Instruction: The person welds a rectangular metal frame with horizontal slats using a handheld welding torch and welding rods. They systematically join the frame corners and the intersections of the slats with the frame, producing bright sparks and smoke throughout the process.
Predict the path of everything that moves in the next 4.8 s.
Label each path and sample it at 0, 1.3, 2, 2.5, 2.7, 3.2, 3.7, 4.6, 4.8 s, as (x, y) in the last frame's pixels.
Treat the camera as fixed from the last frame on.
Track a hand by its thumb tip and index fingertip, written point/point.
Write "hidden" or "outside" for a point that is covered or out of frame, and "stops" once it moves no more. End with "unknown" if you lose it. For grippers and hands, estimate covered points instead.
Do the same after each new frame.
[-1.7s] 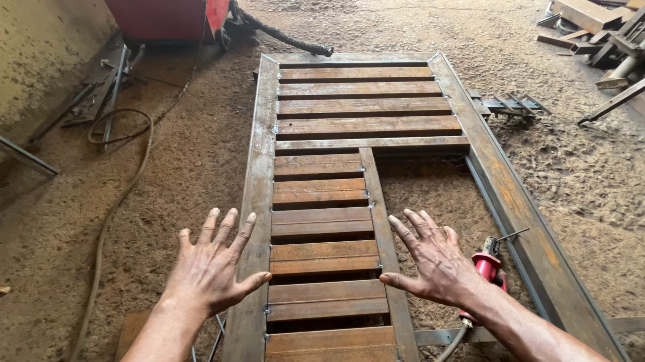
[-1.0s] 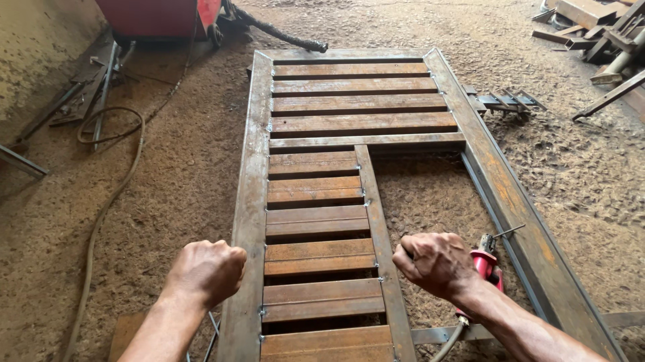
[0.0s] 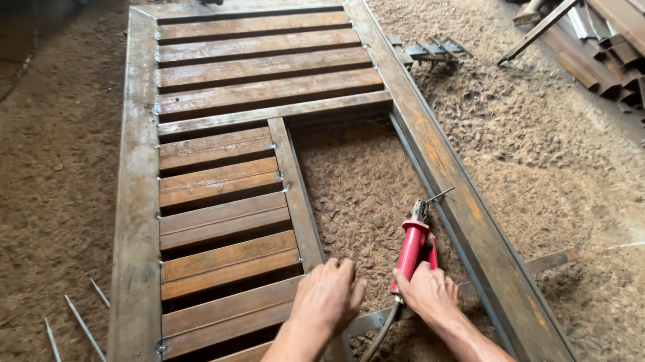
red welding electrode holder: (413, 244) (231, 261) (252, 277) (241, 297) (236, 309) (233, 317) (210, 301) (180, 169) (185, 168)
bunch of thin grey welding rods: (85, 327) (85, 327) (85, 327) (120, 343) (130, 326) outside outside (13, 255) outside
left hand: (364, 280)/(346, 278) outside (140, 351)/outside (151, 310)/(76, 326) (142, 308)/(106, 316) (78, 328)/(42, 328) outside (72, 230)/(71, 246) (50, 173)/(41, 201)
right hand: (394, 271)/(421, 275) (243, 272)/(256, 245) (242, 281)/(267, 269) (231, 312)/(260, 297) (225, 326)/(253, 307) (223, 334)/(252, 309) (199, 323)/(236, 292) (170, 186)/(206, 172) (171, 187)/(207, 177)

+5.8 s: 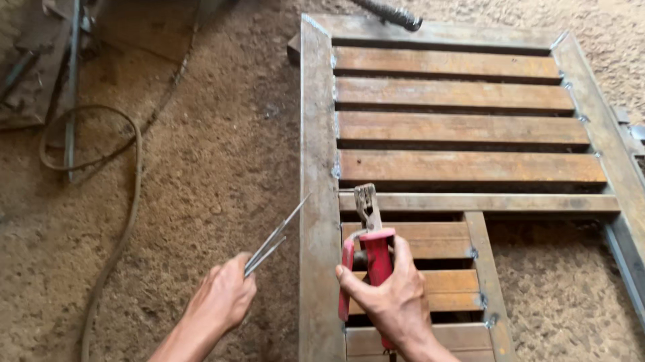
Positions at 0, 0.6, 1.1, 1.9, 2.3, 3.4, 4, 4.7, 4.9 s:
bunch of thin grey welding rods: (242, 274) (237, 307) (229, 311) (227, 308) (233, 306) (278, 271) stops
left hand: (245, 273)/(246, 272) (227, 311)/(217, 275) (228, 305)/(217, 273) (237, 305)/(213, 274) (254, 319)/(216, 277) (309, 270)/(293, 278) stops

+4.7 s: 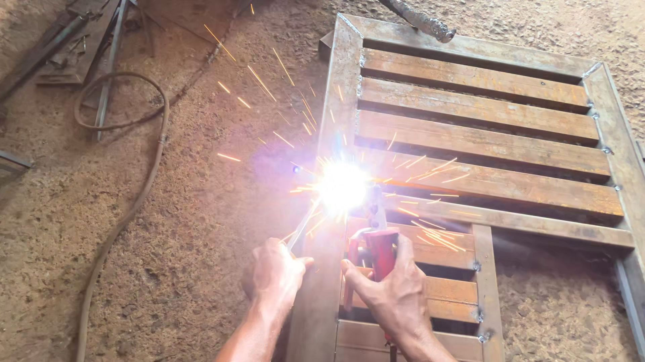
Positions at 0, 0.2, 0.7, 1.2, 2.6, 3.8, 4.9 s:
red welding electrode holder: (379, 252) (378, 252) (379, 254) (380, 256) (377, 261) (377, 263) (536, 313)
bunch of thin grey welding rods: (284, 253) (283, 253) (283, 254) (283, 255) (283, 255) (284, 255) (270, 261)
left hand: (310, 262)/(291, 267) (312, 261)/(292, 265) (312, 259)/(290, 262) (311, 260)/(289, 264) (310, 260)/(289, 264) (309, 259)/(291, 261) (288, 259)/(273, 252)
right hand: (344, 264)/(381, 243) (342, 263)/(378, 241) (344, 267)/(381, 244) (344, 267)/(382, 245) (342, 270)/(378, 247) (344, 274)/(377, 252) (500, 320)/(532, 295)

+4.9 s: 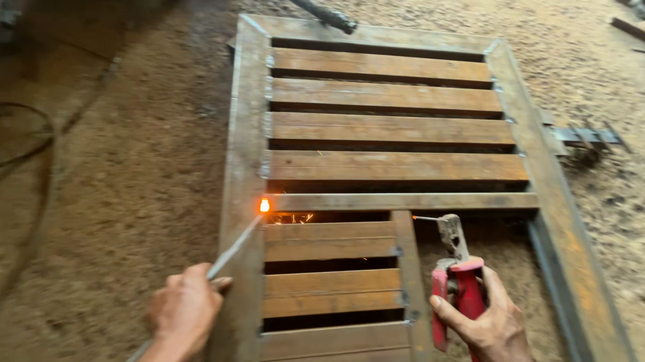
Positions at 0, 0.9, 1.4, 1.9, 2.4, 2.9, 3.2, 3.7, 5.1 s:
red welding electrode holder: (465, 286) (437, 264) (436, 265) (435, 266) (438, 269) (437, 268) stops
bunch of thin grey welding rods: (205, 282) (186, 272) (187, 272) (183, 273) (242, 280) (244, 264) (248, 270) stops
left hand: (224, 276)/(209, 271) (215, 278)/(191, 294) (214, 278)/(190, 286) (199, 276)/(181, 290) (273, 262)/(279, 223) (301, 251)/(296, 221) (297, 247)/(298, 232) (302, 244)/(300, 248) (302, 248)/(303, 244)
right hand: (434, 298)/(461, 268) (411, 283)/(430, 244) (407, 281)/(424, 245) (409, 282)/(434, 246) (410, 286)/(431, 254) (410, 285)/(430, 250) (408, 284)/(430, 249) (406, 281)/(422, 247) (407, 278)/(419, 254)

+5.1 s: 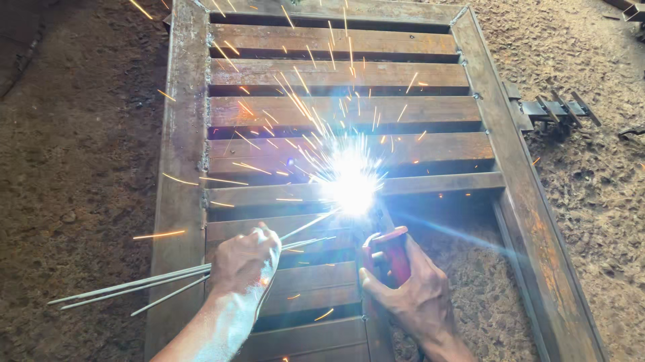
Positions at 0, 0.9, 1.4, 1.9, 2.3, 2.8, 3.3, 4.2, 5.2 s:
red welding electrode holder: (393, 254) (395, 254) (402, 255) (396, 254) (401, 254) (398, 253) (420, 253) (535, 227) (518, 237)
bunch of thin grey welding rods: (204, 269) (202, 269) (201, 270) (202, 270) (202, 270) (204, 268) (195, 272) (346, 211) (349, 235)
left hand: (264, 243)/(266, 238) (263, 244)/(263, 239) (264, 237)/(264, 239) (258, 245)/(260, 230) (263, 236)/(262, 240) (267, 238)/(268, 246) (254, 240)/(253, 237) (404, 243)/(396, 235) (393, 244)/(407, 215)
right hand: (365, 271)/(378, 244) (367, 270)/(384, 241) (373, 269)/(402, 241) (366, 270)/(385, 239) (371, 268)/(397, 240) (369, 269)/(386, 239) (395, 261)/(410, 244) (511, 237)/(524, 221) (491, 250)/(518, 226)

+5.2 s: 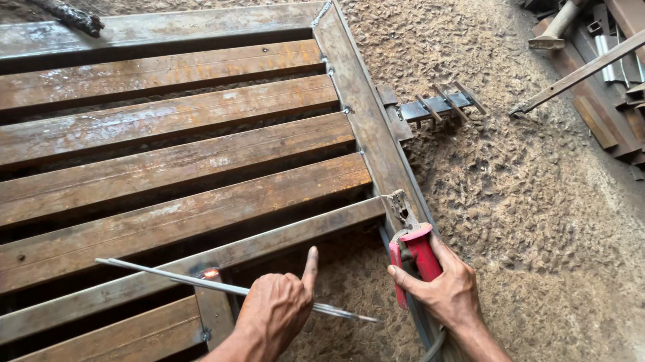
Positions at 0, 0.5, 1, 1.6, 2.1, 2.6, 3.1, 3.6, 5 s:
bunch of thin grey welding rods: (239, 291) (246, 280) (246, 272) (243, 272) (243, 273) (244, 271) (242, 271) (242, 269) (238, 266)
left hand: (292, 288)/(306, 249) (305, 279)/(305, 232) (302, 274)/(305, 232) (295, 266)/(308, 237) (302, 276)/(301, 234) (304, 275)/(307, 233) (307, 268)/(307, 234) (308, 262)/(303, 233) (306, 262)/(306, 232)
right hand: (393, 272)/(420, 236) (392, 269)/(414, 235) (392, 268)/(412, 235) (396, 273)/(415, 237) (392, 272)/(410, 240) (393, 271)/(409, 242) (394, 275)/(413, 249) (392, 275)/(412, 252) (393, 280)/(415, 257)

